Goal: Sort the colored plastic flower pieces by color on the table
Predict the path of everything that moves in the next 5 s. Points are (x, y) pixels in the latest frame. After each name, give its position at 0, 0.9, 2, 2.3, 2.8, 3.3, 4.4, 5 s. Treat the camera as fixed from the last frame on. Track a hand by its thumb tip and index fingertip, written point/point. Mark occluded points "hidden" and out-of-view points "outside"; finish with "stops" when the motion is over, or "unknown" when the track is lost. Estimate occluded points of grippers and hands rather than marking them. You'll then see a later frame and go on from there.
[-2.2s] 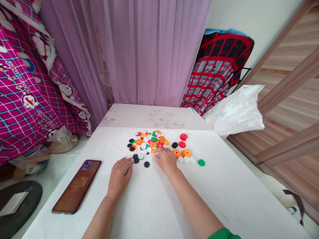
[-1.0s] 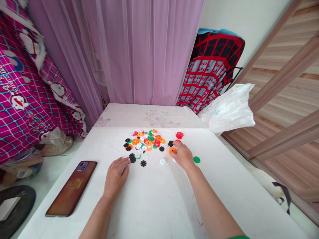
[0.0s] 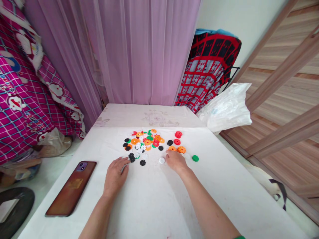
white flower piece: (161, 161) (156, 156) (156, 156) (156, 156) hidden hidden hidden hidden
white flower piece: (137, 155) (137, 155) (137, 155) (137, 155) (138, 155) (141, 153) (154, 151) (156, 157)
right hand: (167, 155)/(166, 156) (157, 159)/(158, 157) (161, 152)/(159, 145) (158, 157)/(156, 150) (141, 157)/(137, 155) (144, 155)/(140, 148) (152, 152)/(149, 148) (151, 145)/(149, 143)

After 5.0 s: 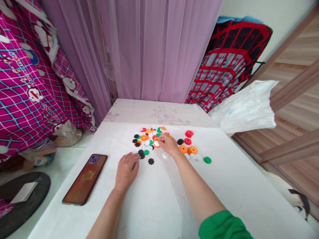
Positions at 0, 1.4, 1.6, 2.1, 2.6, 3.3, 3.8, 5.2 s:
white flower piece: (152, 147) (150, 147) (150, 148) (168, 151) (164, 158) (173, 154) (180, 156) (180, 156)
left hand: (137, 161)/(141, 158) (137, 161)/(141, 158) (137, 161)/(141, 158) (137, 161)/(141, 158) (137, 161)/(141, 158) (137, 161)/(140, 158) (137, 161)/(140, 158) (142, 161)/(142, 151)
right hand: (160, 142)/(158, 140) (151, 150)/(148, 147) (151, 150)/(150, 145) (170, 155)/(169, 148) (164, 162)/(162, 154) (167, 163)/(169, 156) (173, 162)/(175, 157) (152, 165)/(153, 162)

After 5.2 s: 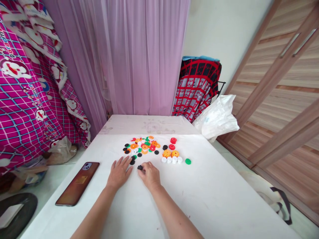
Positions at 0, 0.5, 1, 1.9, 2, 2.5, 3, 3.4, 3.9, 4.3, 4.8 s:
black flower piece: (140, 167) (151, 159) (152, 158) (157, 152) (157, 152) (157, 152) (157, 152) hidden hidden hidden hidden
black flower piece: (140, 155) (140, 155) (140, 155) (140, 155) (140, 155) (141, 156) (159, 150) (157, 152) stops
black flower piece: (134, 157) (134, 157) (134, 157) (134, 157) (134, 157) (134, 157) (134, 157) (134, 157) (134, 157) (137, 157) (158, 151)
right hand: (140, 170)/(141, 167) (151, 164)/(152, 158) (153, 160)/(154, 152) (149, 158)/(147, 156) (145, 159)/(142, 157) (142, 157)/(142, 151) (161, 152)/(161, 145) (160, 152)/(159, 146) (137, 158)/(138, 158) (137, 159)/(139, 155) (160, 152)/(160, 147)

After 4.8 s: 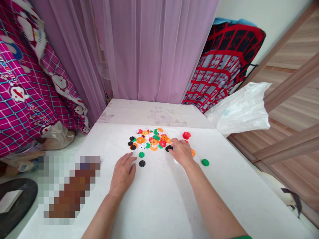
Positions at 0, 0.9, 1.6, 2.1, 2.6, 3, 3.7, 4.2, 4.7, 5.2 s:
black flower piece: (142, 163) (142, 163) (170, 148) hidden hidden hidden hidden hidden hidden hidden
black flower piece: hidden hidden hidden hidden (144, 135) (144, 134) (147, 132) (169, 146) stops
left hand: (134, 164)/(137, 158) (129, 161)/(133, 155) (131, 161)/(134, 156) (129, 160)/(133, 155) (127, 159)/(131, 155) (128, 160)/(132, 155) (128, 160)/(132, 155) (129, 160)/(132, 155) (129, 160)/(132, 156) (118, 157)/(120, 151)
right hand: (171, 149)/(171, 142) (142, 166)/(143, 159) (171, 149)/(172, 145) (162, 145)/(160, 145) (152, 136)/(150, 136) (145, 136)/(145, 134) (148, 134)/(147, 134) (171, 146)/(170, 147) (172, 147)/(173, 149) (139, 146)/(137, 144)

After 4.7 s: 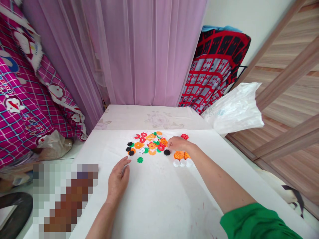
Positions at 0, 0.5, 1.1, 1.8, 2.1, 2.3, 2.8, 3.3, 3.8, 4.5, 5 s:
black flower piece: (131, 153) (131, 153) (141, 147) (168, 150) (166, 153) (166, 153) (166, 153) (166, 153) (166, 153) (166, 153) hidden
black flower piece: hidden hidden hidden hidden hidden hidden (140, 151) (141, 152) (139, 152) (168, 151) (166, 153)
left hand: (128, 166)/(131, 162) (116, 164)/(118, 158) (118, 163)/(120, 158) (120, 164)/(122, 159) stops
right hand: (171, 150)/(171, 152) (137, 152)/(135, 149) (142, 151)/(142, 142) (170, 154)/(165, 146) (169, 153)/(164, 145) (166, 150)/(161, 147) (143, 160)/(141, 156) (142, 152)/(144, 151) (141, 153)/(140, 149) (170, 152)/(168, 144) (167, 150)/(164, 146)

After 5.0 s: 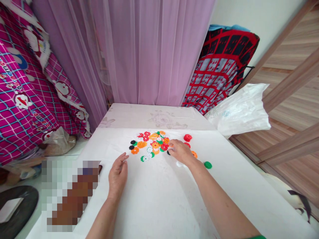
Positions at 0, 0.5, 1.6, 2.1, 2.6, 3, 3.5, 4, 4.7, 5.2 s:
black flower piece: (133, 142) (133, 142) (172, 149) (171, 150) (170, 152) (170, 152) hidden hidden hidden hidden
black flower piece: (132, 147) (132, 147) (132, 147) (132, 147) (129, 147) (133, 147) (171, 151) (170, 152) (172, 150) (172, 149)
right hand: (170, 150)/(168, 145) (136, 143)/(132, 143) (175, 152)/(170, 142) (165, 149)/(160, 146) (129, 150)/(129, 147) (134, 149)/(134, 140) (173, 152)/(172, 144) (168, 168)/(164, 164) (167, 154)/(166, 156) (169, 160)/(170, 154)

